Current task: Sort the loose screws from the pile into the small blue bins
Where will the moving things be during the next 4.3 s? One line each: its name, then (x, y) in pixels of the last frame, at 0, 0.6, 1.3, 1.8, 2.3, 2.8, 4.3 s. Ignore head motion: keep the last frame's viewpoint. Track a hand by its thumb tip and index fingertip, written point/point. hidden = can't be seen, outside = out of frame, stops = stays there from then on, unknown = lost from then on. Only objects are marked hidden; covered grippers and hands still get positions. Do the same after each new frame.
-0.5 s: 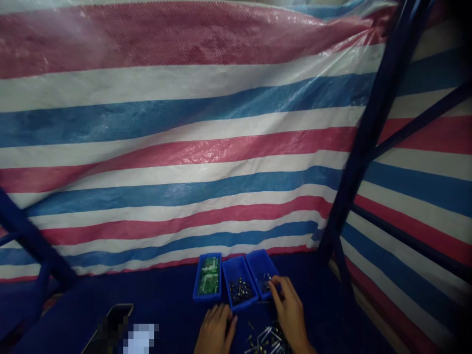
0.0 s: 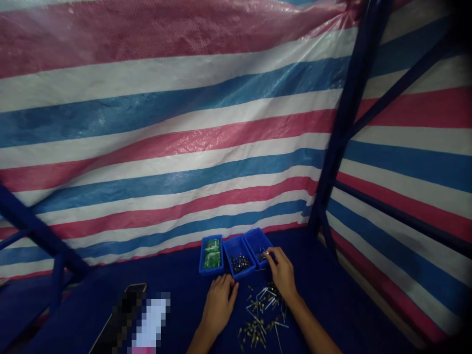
right hand: (268, 253)/(266, 255) (272, 252)/(268, 250) (269, 253)/(268, 255) (268, 254)/(266, 254) (261, 262)/(257, 258) (263, 291)/(264, 291) (270, 284)/(265, 285)

